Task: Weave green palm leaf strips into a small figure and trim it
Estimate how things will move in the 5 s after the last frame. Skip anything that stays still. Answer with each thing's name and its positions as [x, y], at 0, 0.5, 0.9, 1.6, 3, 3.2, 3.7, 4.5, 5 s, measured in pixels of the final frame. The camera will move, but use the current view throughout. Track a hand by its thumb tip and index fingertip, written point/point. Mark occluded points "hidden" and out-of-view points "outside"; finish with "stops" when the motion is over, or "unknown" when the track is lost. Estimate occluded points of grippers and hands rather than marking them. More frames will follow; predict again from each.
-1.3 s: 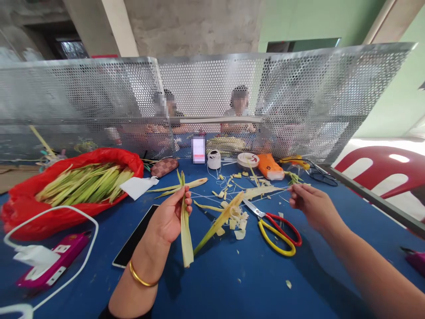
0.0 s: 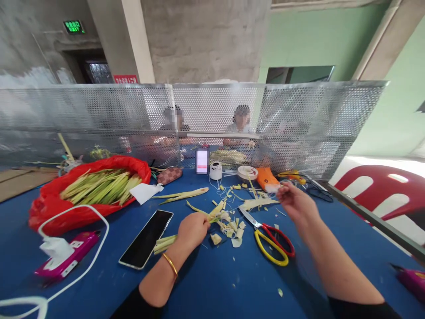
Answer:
bunch of green palm leaf strips: [174, 239] [166, 232] [173, 203] [208, 206] [177, 195] [172, 198] [212, 223] [225, 203] [223, 182]
thin white thread: [269, 204] [306, 204] [311, 229] [318, 227] [313, 223] [290, 221] [286, 216] [317, 220] [309, 221]
long yellow-green leaf strip: [216, 211] [213, 204] [219, 182] [244, 189] [223, 174] [211, 185] [204, 199] stops
short pale leaf strip: [199, 211] [199, 211] [199, 211] [199, 211] [199, 211] [199, 211] [254, 203] [248, 173] [249, 191]
left hand: [206, 224]/[208, 231] [201, 213]/[202, 221] [208, 189]/[208, 194] [232, 188]/[233, 191] [215, 184]/[215, 190] [204, 187]/[206, 192] [236, 202]/[235, 207] [248, 180]/[246, 183] [230, 163]/[232, 164]

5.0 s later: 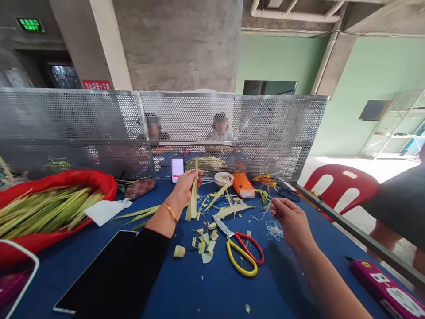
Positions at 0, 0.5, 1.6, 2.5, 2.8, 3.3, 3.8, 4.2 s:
bunch of green palm leaf strips: [194, 193] [200, 267] [194, 269] [174, 252] stops
red and yellow scissors: [240, 246] [240, 246] [240, 246] [240, 246] [240, 246] [242, 254] [274, 274] [263, 273]
thin white thread: [274, 228] [239, 253] [227, 256] [267, 231] [260, 236] stops
left hand: [201, 172]/[203, 174] [217, 230]/[217, 237] [207, 227]/[209, 230] [178, 213]/[180, 210] [186, 217]/[188, 216] stops
right hand: [273, 198]/[274, 202] [242, 198]/[243, 200] [241, 206]/[244, 208] [266, 209]/[270, 215] [263, 213]/[263, 209] [263, 268]/[244, 238] [267, 286]/[259, 259] [255, 252]/[250, 264]

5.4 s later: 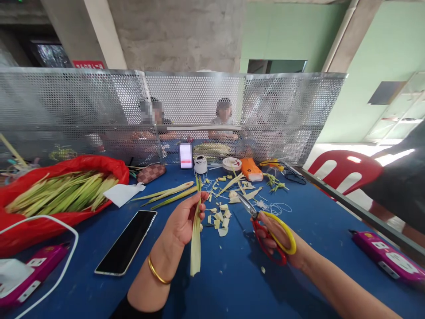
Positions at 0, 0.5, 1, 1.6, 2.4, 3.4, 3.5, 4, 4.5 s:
bunch of green palm leaf strips: [197, 230] [199, 233] [199, 234] [209, 242] [211, 242] [211, 241] [211, 241] [209, 243] [216, 248]
red and yellow scissors: [268, 229] [272, 217] [282, 221] stops
left hand: [202, 194]/[204, 194] [209, 199]/[212, 200] [207, 199]/[211, 200] [221, 208]/[225, 210] [225, 210]/[227, 211] [223, 210]/[227, 211] [223, 210]/[227, 212] [224, 207]/[225, 211] [237, 213]/[234, 219]
right hand: [257, 212]/[253, 222] [276, 217]/[275, 213] [239, 199]/[239, 211] [243, 202]/[240, 202] [233, 212]/[228, 213] [231, 210]/[232, 216] [232, 210]/[233, 215] [237, 204]/[237, 207] [235, 209]/[235, 213]

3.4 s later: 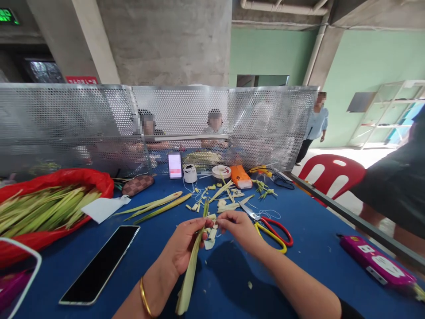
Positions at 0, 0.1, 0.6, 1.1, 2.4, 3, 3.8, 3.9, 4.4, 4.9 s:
bunch of green palm leaf strips: [194, 257] [194, 257] [193, 259] [199, 265] [199, 266] [198, 267] [197, 265] [196, 265] [194, 263] [189, 261]
left hand: [208, 221]/[212, 222] [208, 221]/[212, 223] [209, 218]/[210, 222] [221, 224]/[219, 230] [219, 225]/[217, 233] [217, 224]/[218, 229] [215, 222]/[214, 228] [214, 221]/[213, 227] stops
right hand: [216, 221]/[217, 227] [216, 221]/[218, 226] [221, 215]/[222, 218] [219, 220]/[220, 224] [218, 217]/[220, 228] [215, 223]/[216, 226] [218, 221]/[217, 223] [220, 219]/[220, 222] [247, 196]/[250, 198] [271, 198]/[270, 199]

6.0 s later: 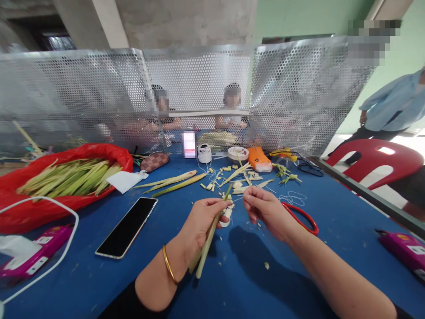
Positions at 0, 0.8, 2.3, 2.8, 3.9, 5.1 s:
bunch of green palm leaf strips: [210, 235] [214, 237] [197, 219] [197, 220] [205, 212] [220, 220]
left hand: [234, 201]/[232, 204] [238, 207]/[237, 209] [224, 203]/[229, 204] [225, 209]/[228, 214] [225, 198]/[228, 197] [239, 224]/[246, 228]
right hand: [242, 195]/[248, 201] [245, 193]/[249, 200] [237, 209]/[238, 217] [232, 218]/[234, 228] [234, 214]/[232, 222] [242, 200]/[247, 206]

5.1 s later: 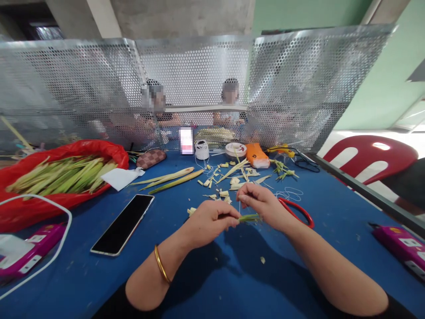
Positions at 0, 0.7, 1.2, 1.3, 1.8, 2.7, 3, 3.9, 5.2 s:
bunch of green palm leaf strips: [216, 216] [201, 210] [199, 213] [199, 215] [214, 213] [209, 234] [208, 236] [211, 241] [238, 281]
left hand: [235, 221]/[242, 224] [219, 199]/[227, 198] [220, 201]/[228, 200] [220, 203]/[228, 206] [230, 208]/[232, 209] [231, 205]/[229, 203] [227, 203]/[225, 201] [229, 208]/[225, 201] [219, 228]/[223, 228]
right hand: [238, 196]/[243, 202] [228, 209]/[229, 218] [228, 214]/[229, 223] [230, 210]/[231, 219] [234, 202]/[238, 208] [229, 202]/[231, 208] [225, 210]/[220, 215] [231, 199]/[233, 202] [227, 234]/[230, 239]

